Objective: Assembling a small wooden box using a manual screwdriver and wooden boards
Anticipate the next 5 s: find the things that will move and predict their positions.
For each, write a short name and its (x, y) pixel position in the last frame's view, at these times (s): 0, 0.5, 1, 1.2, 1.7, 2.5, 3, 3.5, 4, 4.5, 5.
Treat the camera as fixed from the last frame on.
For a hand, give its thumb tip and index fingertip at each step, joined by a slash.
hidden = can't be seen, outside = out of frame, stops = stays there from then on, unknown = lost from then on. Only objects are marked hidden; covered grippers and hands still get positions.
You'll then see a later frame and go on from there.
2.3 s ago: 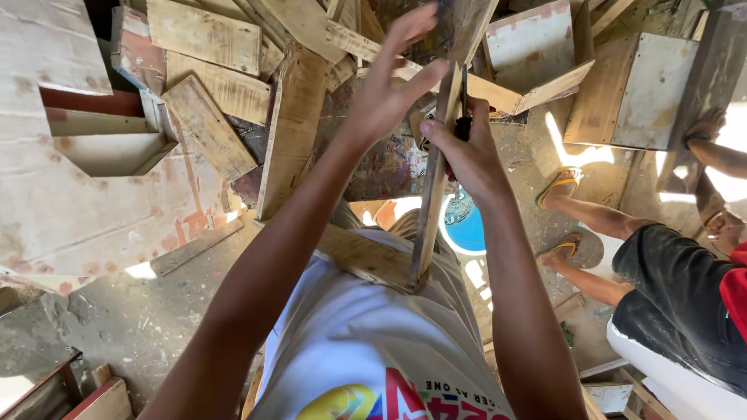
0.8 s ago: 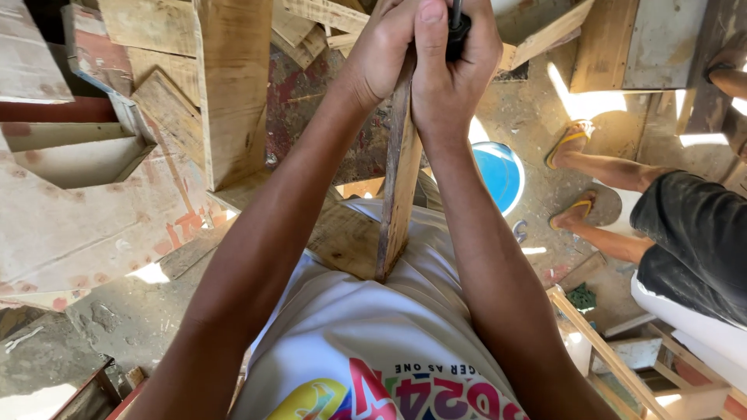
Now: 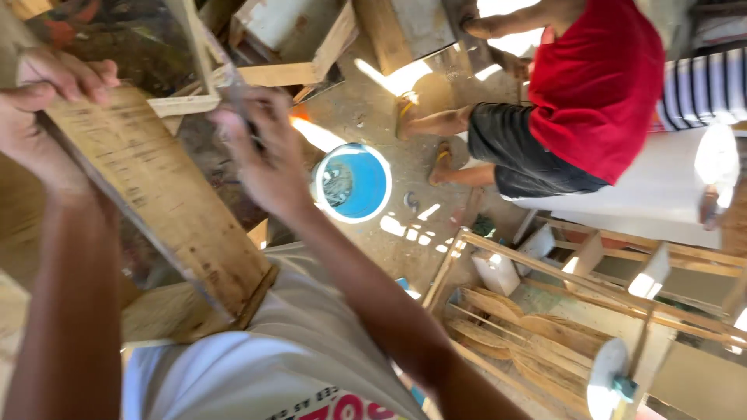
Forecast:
three-sided wooden box assembly: (175, 292) (150, 311) (167, 227) (107, 194) (176, 240) (49, 264) (29, 243) (149, 270) (150, 269) (151, 272) (145, 271)
black-handled screwdriver: (243, 107) (298, 245) (327, 258) (324, 237) (318, 212) (161, 221) (255, 173) (253, 185) (224, 211) (224, 228) (245, 236)
left hand: (37, 92)/(67, 101) (30, 137)/(6, 105) (126, 130)/(142, 117) outside/(6, 93) (104, 274)/(120, 251) (25, 278)/(47, 265) outside/(14, 285) (155, 236)/(129, 260) (153, 231)/(131, 258) (154, 240)/(128, 262) (151, 240)/(129, 261)
right hand: (228, 119)/(215, 113) (302, 257)/(291, 256) (349, 271)/(323, 270) (348, 263)/(330, 255) (324, 241)/(320, 204) (162, 233)/(191, 234) (284, 190)/(284, 207) (282, 205)/(276, 217) (249, 219)/(277, 222) (256, 229)/(272, 231) (263, 234)/(268, 233)

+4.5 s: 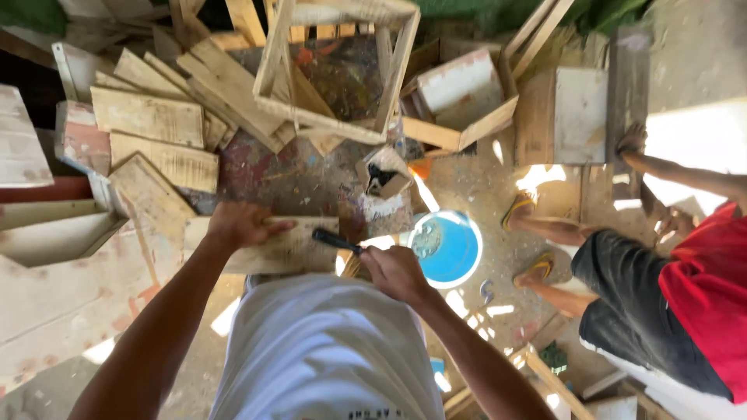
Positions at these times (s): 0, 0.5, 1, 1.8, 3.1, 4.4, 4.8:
three-sided wooden box assembly: (274, 247) (271, 245) (270, 250) (267, 251) (301, 317) (301, 369) (304, 368)
black-handled screwdriver: (341, 243) (354, 257) (347, 249) (347, 244) (571, 170) (590, 246) (589, 265)
left hand: (290, 226)/(263, 232) (289, 226)/(264, 231) (290, 227)/(262, 234) (287, 234)/(261, 232) (207, 266)/(206, 258) (251, 277)/(230, 312) (246, 252)/(232, 290)
right hand: (364, 256)/(374, 263) (370, 264)/(371, 264) (366, 260)/(376, 269) (370, 266)/(382, 276) (567, 189)/(530, 210) (586, 231)/(577, 278) (588, 237)/(575, 282)

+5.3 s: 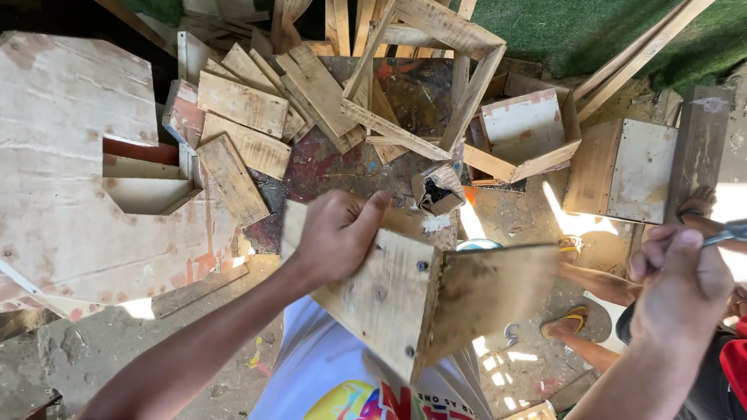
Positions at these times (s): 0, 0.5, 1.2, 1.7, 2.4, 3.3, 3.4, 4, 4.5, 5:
three-sided wooden box assembly: (379, 286) (335, 232) (324, 230) (319, 232) (320, 233) (356, 223) (375, 226) (408, 232) (397, 231) (380, 225)
black-handled screwdriver: (726, 234) (425, 223) (411, 218) (396, 230) (459, 220) (568, 228) (591, 248) (641, 269) (631, 254) (614, 243)
left hand: (385, 194)/(358, 242) (368, 195)/(354, 220) (358, 193)/(345, 211) (356, 197)/(343, 216) (354, 195)/(342, 213) (356, 166)/(344, 197) (355, 157)/(344, 192) (390, 135)/(370, 176) (377, 130)/(361, 176) (360, 130)/(346, 174)
right hand: (693, 233)/(652, 239) (447, 243)/(442, 260) (422, 235)/(425, 253) (413, 240)/(424, 258) (436, 236)/(435, 251) (547, 259)/(544, 272) (567, 271)/(555, 284) (615, 282)/(588, 304) (609, 269)/(583, 295) (587, 260)/(569, 287)

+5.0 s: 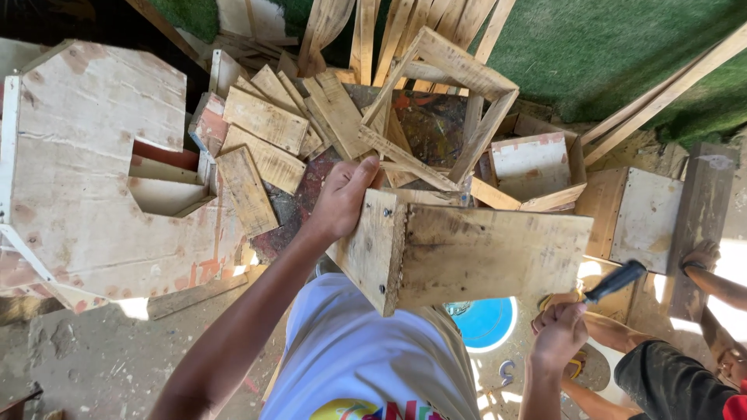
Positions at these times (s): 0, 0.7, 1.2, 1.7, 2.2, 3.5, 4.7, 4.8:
three-sided wooden box assembly: (385, 247) (344, 250) (356, 245) (353, 248) (354, 252) (349, 259) (386, 254) (404, 250)
black-handled screwdriver: (607, 287) (436, 253) (465, 233) (456, 246) (497, 266) (473, 252) (558, 286) (566, 287)
left hand: (375, 159)/(358, 197) (374, 212)/(363, 236) (394, 219)/(383, 235) (391, 223)/(377, 237) (389, 219)/(376, 238) (388, 225)/(373, 240) (377, 199)/(361, 224) (383, 186)/(372, 217)
right hand: (580, 302)/(561, 326) (450, 275)/(449, 297) (485, 255)/(481, 274) (471, 272)/(470, 286) (477, 265)/(473, 288) (485, 268)/(482, 288) (554, 315)/(537, 338) (558, 316)/(542, 341)

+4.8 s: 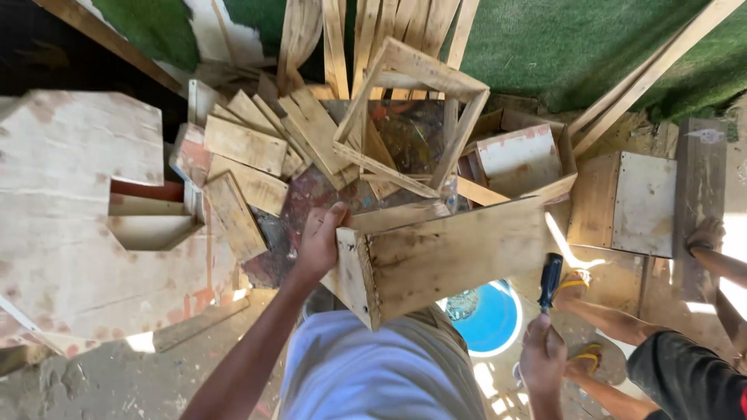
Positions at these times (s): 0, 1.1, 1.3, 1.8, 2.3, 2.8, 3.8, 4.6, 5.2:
three-sided wooden box assembly: (371, 266) (304, 224) (306, 216) (320, 220) (326, 246) (328, 251) (322, 247) (324, 235) (326, 233)
black-handled screwdriver: (549, 287) (355, 242) (355, 242) (363, 248) (394, 215) (397, 165) (378, 159) (387, 128) (391, 126)
left hand: (343, 203)/(335, 236) (320, 184)/(312, 213) (314, 176)/(310, 206) (338, 188)/(324, 215) (378, 216)/(370, 226) (389, 226)/(377, 243) (391, 222)/(379, 236) stops
right hand: (544, 317)/(531, 345) (446, 296)/(440, 300) (405, 306)/(409, 305) (372, 273)/(372, 260) (423, 306)/(422, 305) (405, 272)/(408, 273) (398, 270)/(409, 276) (400, 254)/(410, 265) (406, 245)/(401, 265)

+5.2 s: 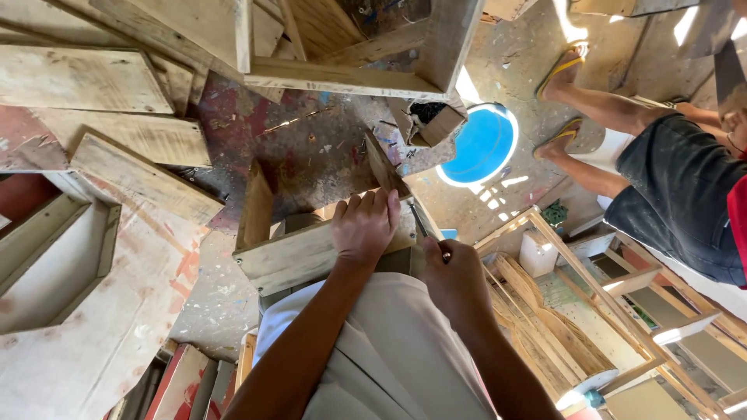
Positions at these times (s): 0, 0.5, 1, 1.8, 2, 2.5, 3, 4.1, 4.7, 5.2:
three-sided wooden box assembly: (315, 247) (316, 246) (312, 250) (312, 243) (316, 252) (316, 248) (317, 258) (318, 251) (317, 248) (314, 263)
black-handled screwdriver: (425, 233) (437, 252) (411, 246) (416, 220) (435, 244) (453, 269) (437, 307) (414, 260) (407, 252) (539, 419)
left hand: (392, 195)/(380, 209) (394, 194)/(383, 208) (388, 192)/(379, 208) (391, 189)/(379, 207) (389, 192)/(379, 207) (391, 192)/(381, 207) (392, 195)/(384, 208) (391, 191)/(383, 204) (393, 191)/(382, 202) (360, 211)/(359, 234)
right hand: (431, 240)/(428, 257) (436, 243)/(432, 261) (422, 251)/(436, 259) (434, 228)/(421, 249) (437, 246)/(431, 247) (434, 267)/(441, 256) (424, 257)/(434, 263) (433, 232)/(432, 255) (440, 233)/(429, 240) (494, 258)/(472, 268)

